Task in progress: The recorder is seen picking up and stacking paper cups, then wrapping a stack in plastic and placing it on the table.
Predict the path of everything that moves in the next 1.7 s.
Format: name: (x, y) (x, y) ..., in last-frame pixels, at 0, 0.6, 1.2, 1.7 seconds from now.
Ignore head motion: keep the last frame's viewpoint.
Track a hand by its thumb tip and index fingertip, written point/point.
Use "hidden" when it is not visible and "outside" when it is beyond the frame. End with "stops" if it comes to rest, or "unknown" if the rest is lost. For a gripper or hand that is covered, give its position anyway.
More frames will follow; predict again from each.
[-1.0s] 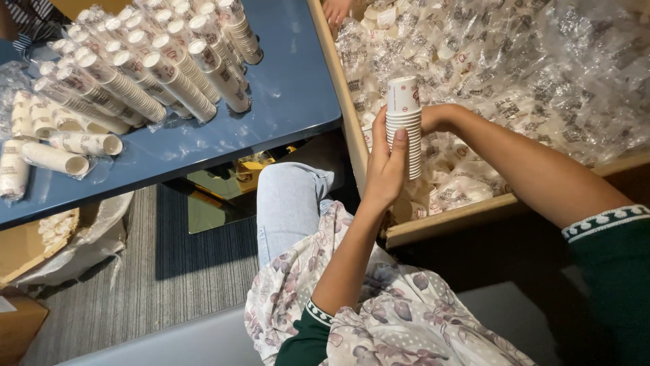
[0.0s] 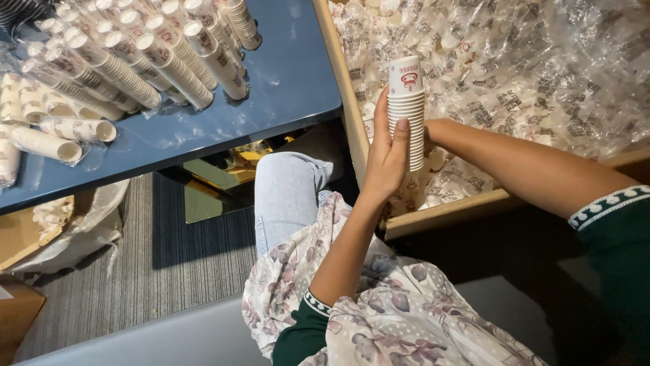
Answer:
stack of white paper cups: (406, 114) (409, 116) (413, 122) (442, 124)
single white printed paper cup: hidden (429, 69) (469, 64) (471, 85)
left hand: (403, 119)/(388, 87) (404, 119)/(392, 87) (408, 123)/(397, 91) (434, 137)/(429, 104)
right hand: (397, 146)/(406, 154) (422, 92)/(406, 58) (467, 40)/(417, 12) (446, 26)/(409, 45)

